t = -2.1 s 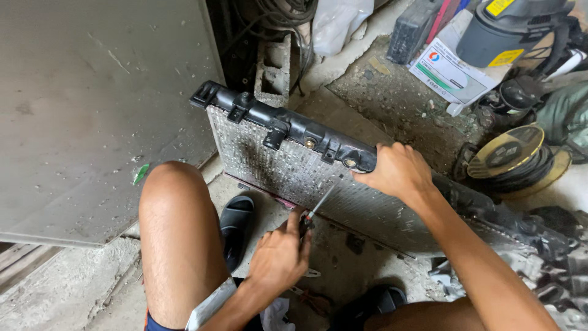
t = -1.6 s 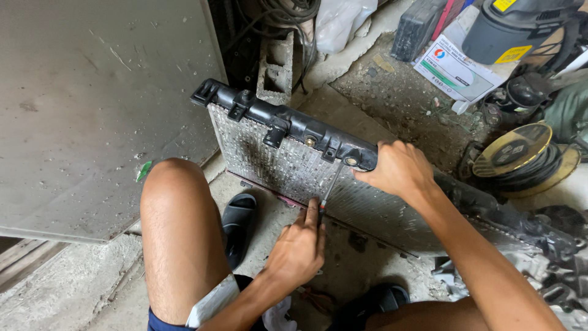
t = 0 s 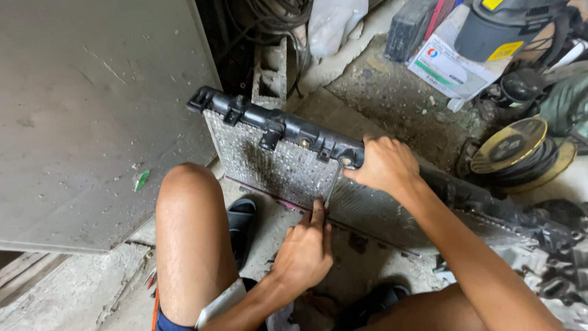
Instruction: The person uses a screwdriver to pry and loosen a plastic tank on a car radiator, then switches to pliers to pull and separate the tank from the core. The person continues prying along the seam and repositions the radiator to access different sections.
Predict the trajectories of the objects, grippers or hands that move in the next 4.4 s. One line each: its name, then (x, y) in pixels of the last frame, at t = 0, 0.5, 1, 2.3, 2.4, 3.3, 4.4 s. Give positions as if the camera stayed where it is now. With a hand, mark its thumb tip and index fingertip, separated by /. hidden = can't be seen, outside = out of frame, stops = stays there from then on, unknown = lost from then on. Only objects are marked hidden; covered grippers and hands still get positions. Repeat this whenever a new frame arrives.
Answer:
screwdriver with red and black handle: (325, 209) (311, 187) (309, 199) (317, 182) (316, 175) (290, 193) (357, 136)
left hand: (326, 227)/(313, 199) (308, 215)/(304, 211) (307, 215)/(298, 186) (311, 219)/(306, 217) (308, 211)/(301, 218) (297, 208)/(282, 199) (365, 131)/(342, 156)
right hand: (345, 175)/(371, 147) (344, 171)/(365, 159) (342, 171)/(364, 158) (336, 170)/(360, 130) (336, 168)/(362, 135) (336, 167)/(361, 130) (350, 179)/(373, 135)

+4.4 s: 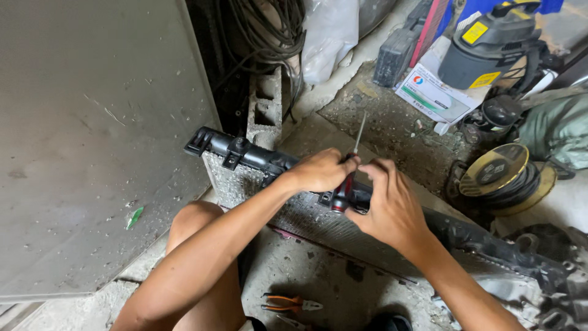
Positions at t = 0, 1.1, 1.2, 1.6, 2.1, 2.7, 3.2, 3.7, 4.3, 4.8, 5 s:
car radiator with black plastic tank: (342, 221) (356, 220) (357, 220) (358, 209) (363, 202) (367, 197) (361, 200) (360, 201) stops
screwdriver with red and black handle: (350, 165) (403, 144) (391, 142) (320, 162) (315, 146) (326, 134) (319, 129) (316, 127) (316, 125) (333, 119) (393, 116)
left hand: (357, 161)/(335, 184) (363, 178)/(326, 191) (366, 177)/(331, 185) (375, 164)/(355, 164) (383, 150)/(373, 143) (381, 152)/(378, 139) (384, 156)/(369, 141) (385, 157)/(373, 139) (380, 149)/(376, 129) (378, 154)/(363, 133) (377, 157)/(353, 153)
right hand: (345, 208)/(366, 166) (406, 160)/(440, 149) (402, 157)/(429, 144) (328, 173)/(357, 156) (306, 144)/(329, 141) (330, 130)/(339, 124) (313, 122)/(349, 123) (314, 126)/(357, 132) (314, 119)/(340, 122) (334, 110)/(364, 114) (398, 105)/(420, 116)

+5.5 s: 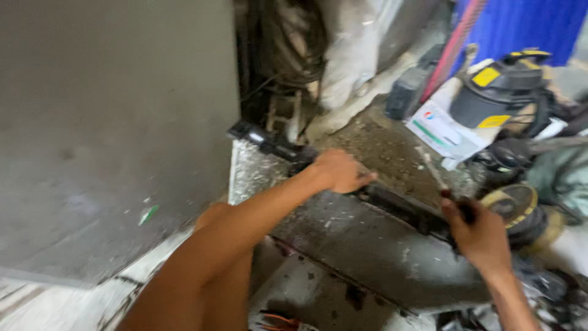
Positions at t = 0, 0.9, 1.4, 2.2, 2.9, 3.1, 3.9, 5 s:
screwdriver with red and black handle: (447, 193) (490, 240) (442, 220) (433, 220) (488, 195) (440, 180) (432, 203) (417, 212)
left hand: (375, 179)/(358, 179) (343, 205)/(348, 183) (341, 203)/(348, 181) (346, 199)/(346, 181) (381, 178)/(347, 178) (381, 182)/(352, 179) (384, 185)/(356, 186) (381, 183)/(350, 181)
right hand: (446, 204)/(455, 208) (493, 208)/(494, 215) (422, 242)/(440, 206) (427, 239)/(431, 213) (512, 159)/(484, 185) (493, 133)/(463, 155) (471, 177)/(451, 186) (422, 201)/(444, 217)

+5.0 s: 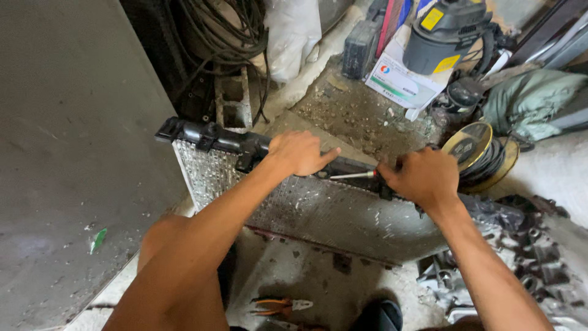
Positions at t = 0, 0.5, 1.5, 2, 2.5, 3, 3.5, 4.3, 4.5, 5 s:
screwdriver with red and black handle: (379, 174) (377, 175) (471, 151) (423, 150) (389, 152) (387, 159) (396, 166) (398, 160) (386, 153) (364, 151)
left hand: (338, 152)/(309, 156) (338, 152)/(306, 158) (340, 166)/(310, 157) (346, 162)/(314, 158) (342, 168)/(315, 162) (340, 164)/(308, 160) (339, 161)/(306, 154) (337, 159)/(301, 151) (338, 164)/(303, 160) (340, 168)/(301, 164)
right hand: (381, 162)/(404, 173) (381, 163)/(405, 176) (516, 128)/(518, 134) (485, 81)/(450, 118) (415, 90)/(400, 121) (405, 119)/(389, 138) (416, 141)/(399, 160) (428, 110)/(415, 138) (431, 92)/(417, 123) (387, 93)/(378, 116)

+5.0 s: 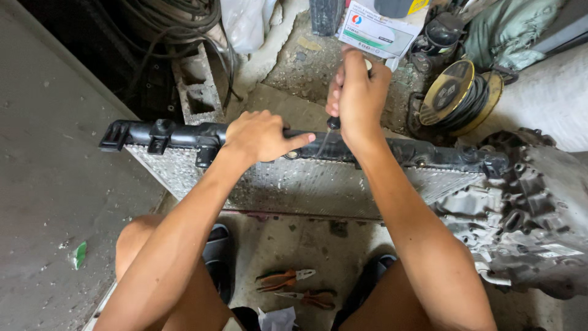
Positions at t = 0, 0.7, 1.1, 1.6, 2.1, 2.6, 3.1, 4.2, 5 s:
car radiator with black plastic tank: (299, 173) (305, 171) (307, 177) (303, 177) (295, 167) (297, 175) (290, 185) (293, 188) (293, 190)
screwdriver with red and black handle: (334, 120) (326, 241) (324, 262) stops
orange and black combination pliers: (286, 279) (286, 279) (286, 279) (294, 276) (329, 210) (396, 172) (376, 180) (401, 162) (398, 167)
left hand: (313, 141)/(274, 143) (325, 139)/(284, 133) (322, 146)/(285, 152) (307, 144)/(272, 145) (314, 134)/(269, 138) (326, 143)/(290, 141) (334, 152)/(299, 156) (331, 159)/(293, 172) (332, 157)/(294, 168)
right hand: (347, 50)/(341, 79) (274, 266)/(284, 250) (265, 288)/(263, 255) (261, 269)/(266, 264) (327, 205)/(342, 198) (407, 181)/(415, 147) (386, 191)/(400, 163) (409, 171)/(430, 128) (406, 178)/(439, 118)

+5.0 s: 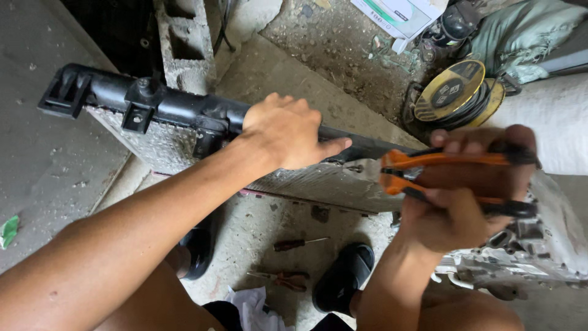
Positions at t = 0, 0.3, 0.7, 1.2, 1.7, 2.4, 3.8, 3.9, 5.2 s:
orange and black combination pliers: (436, 177) (419, 189) (413, 186) (420, 166) (439, 163) (437, 187) (424, 198) stops
left hand: (349, 145)/(298, 146) (348, 147)/(297, 147) (350, 144)/(299, 143) (348, 146)/(299, 139) (349, 145)/(301, 134) (344, 141)/(288, 145) (346, 147)/(293, 146) (345, 149)/(292, 147) (345, 143)/(295, 141)
right hand: (447, 192)/(510, 133) (407, 200)/(474, 161) (401, 200)/(453, 168) (428, 178)/(469, 143) (460, 167)/(519, 146) (446, 202)/(478, 172) (424, 210)/(487, 187) (425, 212)/(490, 190) (434, 208)/(468, 190)

